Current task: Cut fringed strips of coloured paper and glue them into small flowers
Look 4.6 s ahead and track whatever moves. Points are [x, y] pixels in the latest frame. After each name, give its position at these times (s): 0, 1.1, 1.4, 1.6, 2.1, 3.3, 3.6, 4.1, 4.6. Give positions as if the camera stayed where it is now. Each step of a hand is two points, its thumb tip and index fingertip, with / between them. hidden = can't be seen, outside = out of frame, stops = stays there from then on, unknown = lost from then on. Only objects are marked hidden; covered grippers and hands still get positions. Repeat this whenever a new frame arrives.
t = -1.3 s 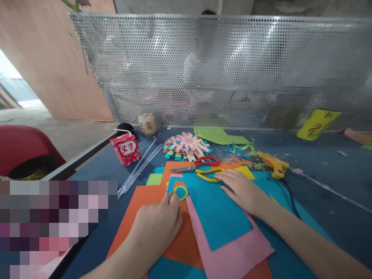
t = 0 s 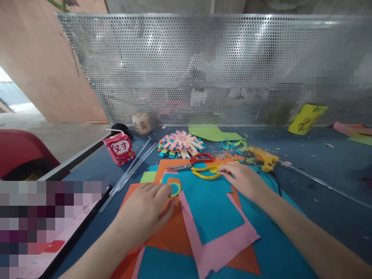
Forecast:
large blue paper sheet: [210, 206] [210, 206] [210, 206] [210, 206] [211, 202] [209, 197] [205, 193] [210, 194] [211, 181]
left hand: [171, 196]/[170, 198] [210, 267]/[222, 275] outside outside [226, 273]/outside [227, 238]/[231, 230] [226, 233]/[228, 216] [219, 220]/[223, 214] [186, 177]/[192, 176]
right hand: [222, 171]/[218, 173] [216, 182]/[208, 185] [216, 183]/[208, 185] [216, 184]/[208, 185] [217, 185]/[209, 185] [220, 182]/[214, 183] [215, 184]/[206, 185] [221, 173]/[213, 169] [227, 183]/[216, 170]

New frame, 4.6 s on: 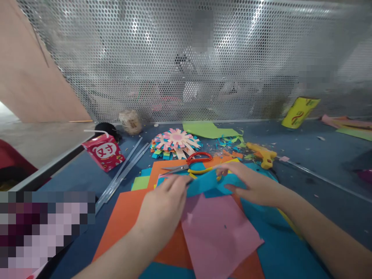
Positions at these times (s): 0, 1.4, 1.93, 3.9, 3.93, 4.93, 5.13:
scissors with red and yellow handles: [189, 167] [189, 167] [189, 167] [221, 180] [220, 184] [244, 165] [241, 161]
large blue paper sheet: [210, 184] [201, 226] stops
small blue paper rectangle: hidden [212, 187] [213, 193] [153, 147] [152, 147] [199, 186] [211, 209]
left hand: [184, 183]/[190, 181] [214, 200]/[208, 208] [209, 205]/[205, 216] [158, 157]/[159, 168] [157, 157]/[158, 168] [188, 184]/[201, 198] [195, 198]/[195, 198]
right hand: [228, 186]/[216, 172] [221, 181]/[224, 182] [220, 175]/[219, 179] [215, 188]/[214, 172] [214, 191]/[214, 176] [212, 179]/[223, 178] [213, 180]/[222, 179]

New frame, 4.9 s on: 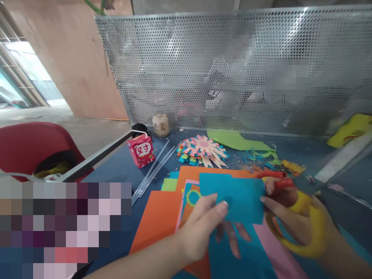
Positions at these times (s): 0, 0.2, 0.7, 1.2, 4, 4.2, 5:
scissors with red and yellow handles: [305, 188] [299, 183] [279, 203] [273, 194] hidden hidden [267, 216]
small blue paper rectangle: [239, 200] [254, 229] [249, 237] [213, 169] [202, 163] [203, 161] [210, 165]
left hand: [234, 197]/[243, 214] [241, 213]/[234, 211] [253, 229]/[243, 231] [223, 180]/[217, 178] [219, 174]/[214, 177] [218, 175]/[211, 177] [220, 182]/[223, 193]
right hand: [254, 195]/[265, 196] [253, 196]/[264, 197] [248, 209]/[252, 204] [252, 199]/[254, 196] unknown

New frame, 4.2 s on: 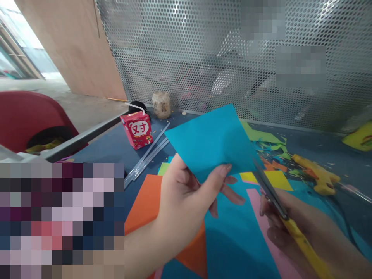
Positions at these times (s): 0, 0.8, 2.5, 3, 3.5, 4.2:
scissors with red and yellow handles: hidden [294, 222] [281, 217] stops
small blue paper rectangle: [212, 144] [223, 149] [217, 143] stops
left hand: [231, 163]/[221, 165] [236, 172]/[241, 187] [228, 167]/[234, 188] [232, 167]/[235, 189] [229, 167]/[234, 188] [224, 163]/[230, 188]

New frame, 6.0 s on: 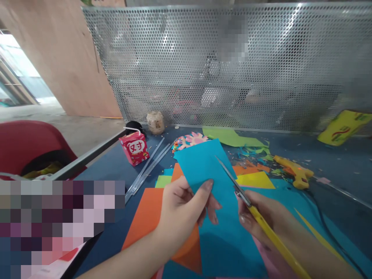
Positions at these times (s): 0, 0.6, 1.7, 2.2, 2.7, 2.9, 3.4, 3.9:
scissors with red and yellow handles: [250, 206] [248, 205] [253, 208] [249, 205] [257, 187] [255, 186] [254, 186] [250, 189]
small blue paper rectangle: [206, 167] [205, 165] [217, 181] [209, 176] [213, 185] [212, 183] [211, 178] [211, 178]
left hand: [216, 179]/[216, 206] [216, 179]/[216, 209] [232, 195]/[224, 229] [220, 190]/[213, 218] [213, 188]/[203, 197] [203, 187]/[198, 171] [223, 213]/[228, 182] [224, 217]/[232, 190]
right hand: [233, 213]/[245, 220] [228, 213]/[244, 220] [234, 212]/[241, 218] [234, 213]/[246, 223] [239, 186]/[244, 197] [237, 184]/[243, 195] [235, 186]/[243, 197] [231, 190]/[242, 201]

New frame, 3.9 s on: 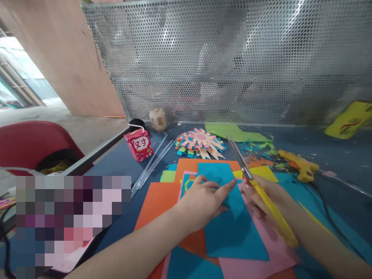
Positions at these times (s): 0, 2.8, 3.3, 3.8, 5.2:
scissors with red and yellow handles: [252, 181] hidden [256, 187] hidden [255, 200]
narrow blue paper strip: [235, 194] [231, 193] [232, 180] [205, 155] [202, 156]
left hand: [227, 209]/[234, 183] [230, 183]/[225, 186] [231, 188]/[226, 190] [216, 167]/[215, 175] [213, 165]/[212, 178]

